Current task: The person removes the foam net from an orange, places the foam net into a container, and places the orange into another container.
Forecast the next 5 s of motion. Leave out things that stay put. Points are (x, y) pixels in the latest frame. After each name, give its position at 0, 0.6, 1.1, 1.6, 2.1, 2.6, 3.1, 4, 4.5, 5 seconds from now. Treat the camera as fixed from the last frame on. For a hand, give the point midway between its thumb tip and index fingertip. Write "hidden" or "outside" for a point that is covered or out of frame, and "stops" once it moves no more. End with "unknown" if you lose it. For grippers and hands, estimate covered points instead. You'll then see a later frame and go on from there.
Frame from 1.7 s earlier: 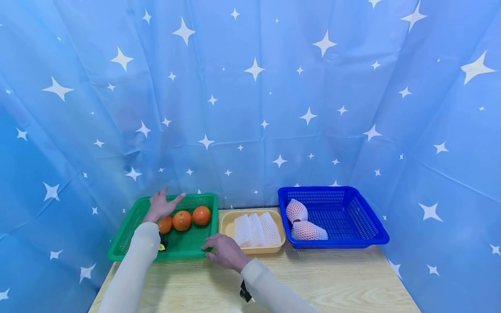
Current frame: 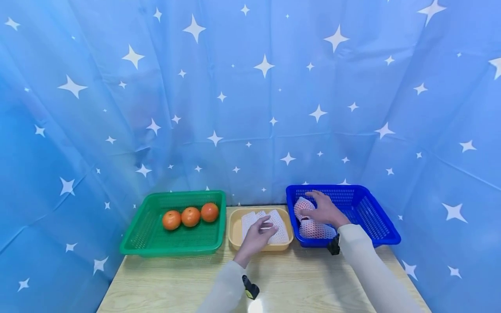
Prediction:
orange: (311, 229) (312, 230) (312, 230) (312, 229) (315, 227) (314, 223) (311, 221) (274, 249) (261, 266) (260, 274)
white foam net: (315, 230) (314, 231) (314, 230) (315, 229) (316, 227) (316, 223) (310, 221) (275, 249) (262, 269) (260, 278)
left hand: (280, 222) (301, 225) (301, 226) (302, 226) (302, 225) (302, 225) (302, 226) (262, 234) (260, 260) (262, 268)
right hand: (309, 203) (320, 220) unknown

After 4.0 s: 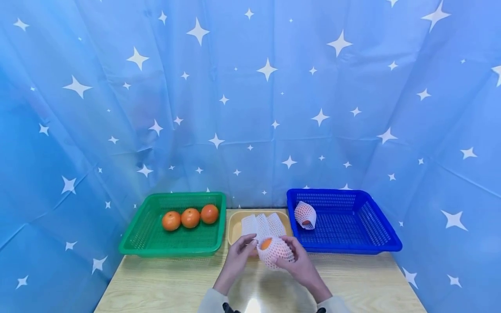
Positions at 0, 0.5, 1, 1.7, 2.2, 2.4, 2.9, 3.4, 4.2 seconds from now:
orange: (273, 252) (260, 269) (259, 278) (259, 283) stops
white foam net: (275, 253) (261, 272) (259, 281) (259, 283) (259, 283) (257, 282) (258, 281) (256, 285) (258, 280)
left hand: (262, 237) (259, 264) (261, 272) (263, 274) (258, 274) (259, 267) (262, 276) (264, 279) (258, 269)
right hand: (283, 249) (271, 268) (267, 273) stops

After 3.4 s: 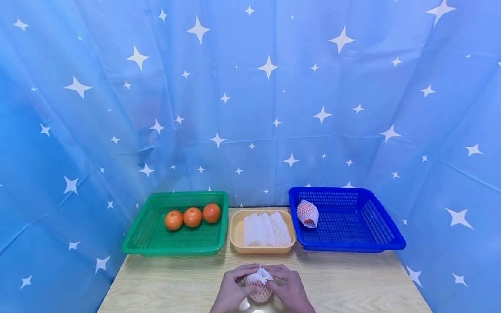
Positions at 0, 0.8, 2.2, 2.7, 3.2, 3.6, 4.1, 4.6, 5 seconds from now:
white foam net: (259, 284) (261, 280) (260, 274) (264, 253) (255, 222) (248, 220) stops
left hand: (266, 278) (261, 269) (263, 281) stops
right hand: (269, 276) (270, 275) (271, 269) (275, 246) (264, 215) (255, 212) (255, 222) (255, 215) (255, 211)

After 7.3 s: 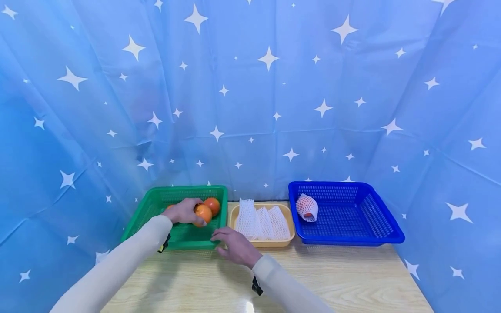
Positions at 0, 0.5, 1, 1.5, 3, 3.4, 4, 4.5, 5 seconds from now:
orange: (202, 215) (209, 220) (209, 226) stops
left hand: (211, 215) (218, 219) (219, 226) (220, 222) (244, 201) (271, 210) (301, 220) stops
right hand: (219, 245) (220, 245) (219, 244) (219, 245) (266, 217) (296, 201) (312, 196) (315, 201) (313, 204)

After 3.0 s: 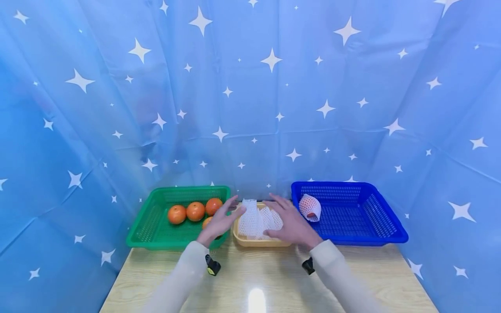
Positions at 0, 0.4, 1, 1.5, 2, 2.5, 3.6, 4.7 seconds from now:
orange: (310, 208) (310, 208) (310, 208) (310, 208) (309, 206) (311, 206) (311, 201) (270, 249)
white foam net: (310, 207) (310, 207) (310, 207) (309, 206) (309, 206) (310, 206) (311, 202) (271, 249)
left hand: (248, 201) (274, 210) (304, 220) (305, 221) (306, 222) (306, 222) (305, 222) (263, 238)
right hand: (269, 217) (299, 201) (315, 196) (317, 201) (316, 204) (318, 202) (317, 196) (277, 248)

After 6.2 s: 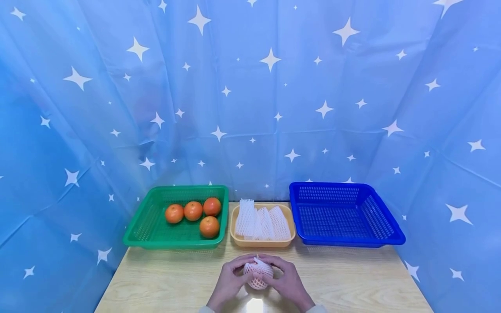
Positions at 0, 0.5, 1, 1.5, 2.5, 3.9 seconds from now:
right hand: (265, 268) (267, 268) (269, 264) (267, 266) (266, 264) (272, 259)

